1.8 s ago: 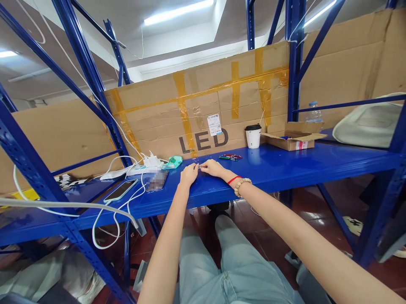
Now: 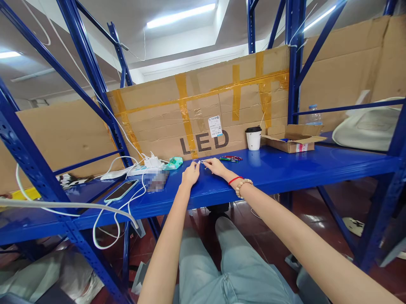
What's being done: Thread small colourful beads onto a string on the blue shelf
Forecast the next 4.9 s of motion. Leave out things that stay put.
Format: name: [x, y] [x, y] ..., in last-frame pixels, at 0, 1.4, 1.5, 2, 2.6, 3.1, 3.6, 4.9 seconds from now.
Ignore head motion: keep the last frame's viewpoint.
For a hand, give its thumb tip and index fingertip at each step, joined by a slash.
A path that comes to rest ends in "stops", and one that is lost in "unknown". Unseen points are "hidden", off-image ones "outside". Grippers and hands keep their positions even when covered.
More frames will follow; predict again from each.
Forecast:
left hand: [199, 163]/[199, 167] [202, 166]/[202, 167] [202, 166]/[202, 168] [203, 165]/[203, 170] [201, 163]/[202, 166] [202, 165]/[201, 164] [203, 164]/[203, 166] [194, 170]/[197, 168]
right hand: [202, 161]/[204, 168] [202, 163]/[202, 164] [202, 163]/[202, 164] [202, 162]/[202, 163] [201, 158]/[201, 161] [202, 160]/[203, 164] [204, 161]/[204, 164] [209, 167]/[208, 167]

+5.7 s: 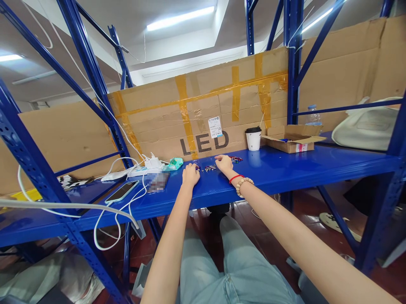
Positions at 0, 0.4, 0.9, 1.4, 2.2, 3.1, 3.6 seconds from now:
small green pen-like tool: [225, 159] [225, 159] [225, 159] [222, 160] hidden [197, 150] [203, 152]
left hand: [197, 170]/[199, 169] [198, 170]/[201, 171] [197, 170]/[201, 171] [197, 171]/[201, 172] [198, 172]/[201, 173] [219, 166]/[219, 164] [223, 166]/[223, 166]
right hand: [218, 161]/[215, 158] [222, 164]/[221, 160] stops

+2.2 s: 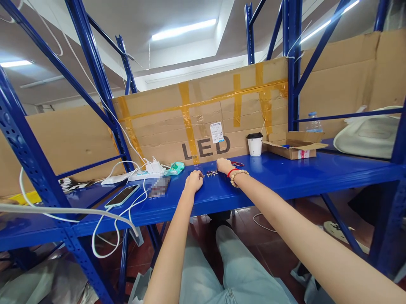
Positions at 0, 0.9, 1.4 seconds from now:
left hand: [199, 176]/[203, 178] [222, 171]/[222, 168] [225, 171]/[225, 171]

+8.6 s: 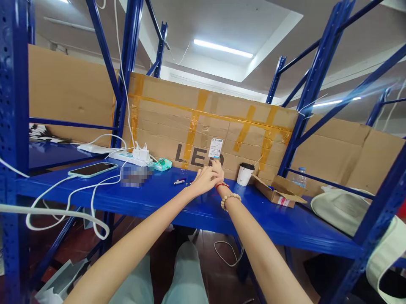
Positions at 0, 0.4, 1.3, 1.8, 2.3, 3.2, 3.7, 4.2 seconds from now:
small green pen-like tool: [213, 160] [215, 158] [199, 154] [199, 156] [201, 155] [191, 174] stops
left hand: [220, 178]/[221, 180] [233, 208]/[248, 194] [217, 192]/[217, 188] [216, 192]/[215, 190] [218, 195]/[217, 192] [194, 176]/[191, 175] unknown
right hand: [207, 161]/[207, 157] [213, 160]/[213, 154] [199, 167]/[193, 155] [199, 168]/[194, 156] [199, 168]/[196, 157] [196, 167]/[191, 162] [191, 174]/[187, 172] [192, 175]/[189, 172]

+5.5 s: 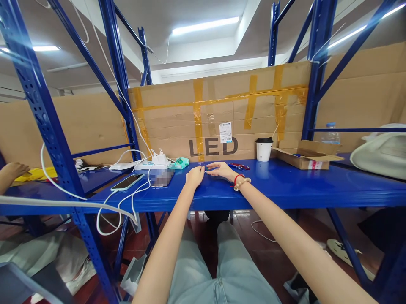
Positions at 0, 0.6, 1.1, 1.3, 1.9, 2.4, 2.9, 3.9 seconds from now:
right hand: [206, 174]/[205, 167] [206, 178]/[204, 173] [207, 179]/[206, 180] [206, 179]/[206, 180] [204, 176]/[204, 180] [204, 177]/[207, 182] [206, 177]/[211, 181] [208, 164]/[208, 170]

